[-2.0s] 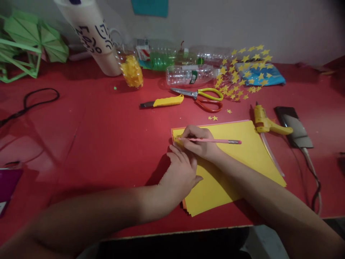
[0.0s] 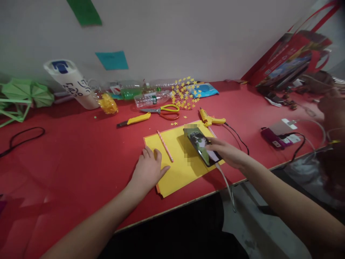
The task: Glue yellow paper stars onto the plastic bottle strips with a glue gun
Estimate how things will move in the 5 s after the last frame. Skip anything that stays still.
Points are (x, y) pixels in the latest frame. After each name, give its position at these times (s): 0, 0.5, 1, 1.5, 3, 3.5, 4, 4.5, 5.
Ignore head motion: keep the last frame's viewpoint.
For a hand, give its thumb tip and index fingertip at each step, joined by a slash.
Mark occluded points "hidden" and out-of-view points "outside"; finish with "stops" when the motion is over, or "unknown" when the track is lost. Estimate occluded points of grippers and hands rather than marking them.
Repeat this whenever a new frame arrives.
smartphone with charging cable: (202, 145) (195, 147) (204, 134) (218, 120) (243, 120) (235, 122) stops
right hand: (204, 146)/(200, 141) (200, 153)/(197, 140) (209, 134)/(205, 136) (215, 134)/(218, 117) (261, 115)/(246, 119) (252, 109)/(251, 109) (171, 136)/(169, 135) (161, 134)/(157, 135) (155, 137)/(157, 134)

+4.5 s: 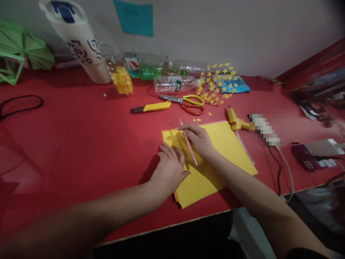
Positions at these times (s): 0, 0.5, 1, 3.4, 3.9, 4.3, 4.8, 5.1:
pink pencil: (189, 144) (195, 143) (188, 140) (248, 213) (216, 166) (205, 150) (198, 138) (201, 136)

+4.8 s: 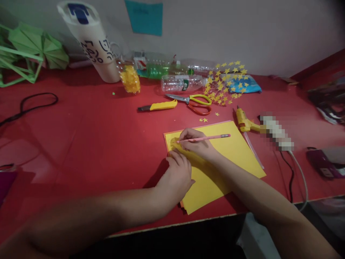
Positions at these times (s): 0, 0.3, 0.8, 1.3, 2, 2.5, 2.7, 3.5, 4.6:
pink pencil: (204, 139) (207, 137) (205, 139) (204, 141) (204, 144) (203, 145) (203, 144) (207, 146) (203, 146)
left hand: (191, 177)/(181, 155) (191, 176)/(180, 153) (193, 177)/(181, 155) (185, 173)/(176, 158) (165, 134)/(165, 135) stops
right hand: (180, 143)/(182, 142) (181, 138)/(184, 138) (179, 141)/(183, 142) (178, 145)/(184, 145) (180, 144)/(183, 144) (182, 147)/(184, 148) (182, 146)/(184, 148) (181, 145)/(184, 144) (182, 147)/(184, 149)

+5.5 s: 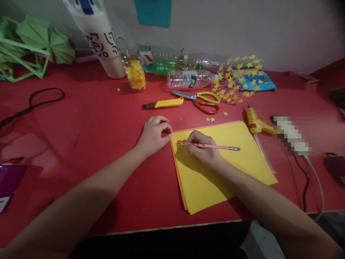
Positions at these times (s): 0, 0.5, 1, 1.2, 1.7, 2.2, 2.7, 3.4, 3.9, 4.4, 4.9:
left hand: (169, 133)/(170, 134) (172, 141)/(171, 135) unknown

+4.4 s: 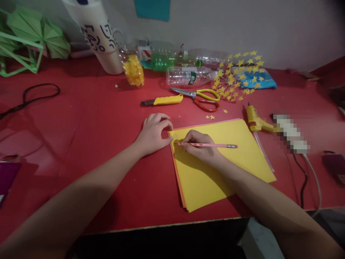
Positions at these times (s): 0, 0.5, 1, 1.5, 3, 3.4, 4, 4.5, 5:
pink pencil: (208, 145) (207, 146) (208, 146) (210, 146) (211, 148) (211, 149) (210, 151) (213, 143) (216, 126)
right hand: (184, 144)/(186, 146) (183, 145)/(186, 147) (185, 145)/(188, 147) (186, 144)/(190, 146) (188, 146)/(190, 148) (187, 148)/(190, 150) (186, 149)/(189, 151) (187, 142)/(190, 143) (190, 123)/(192, 127)

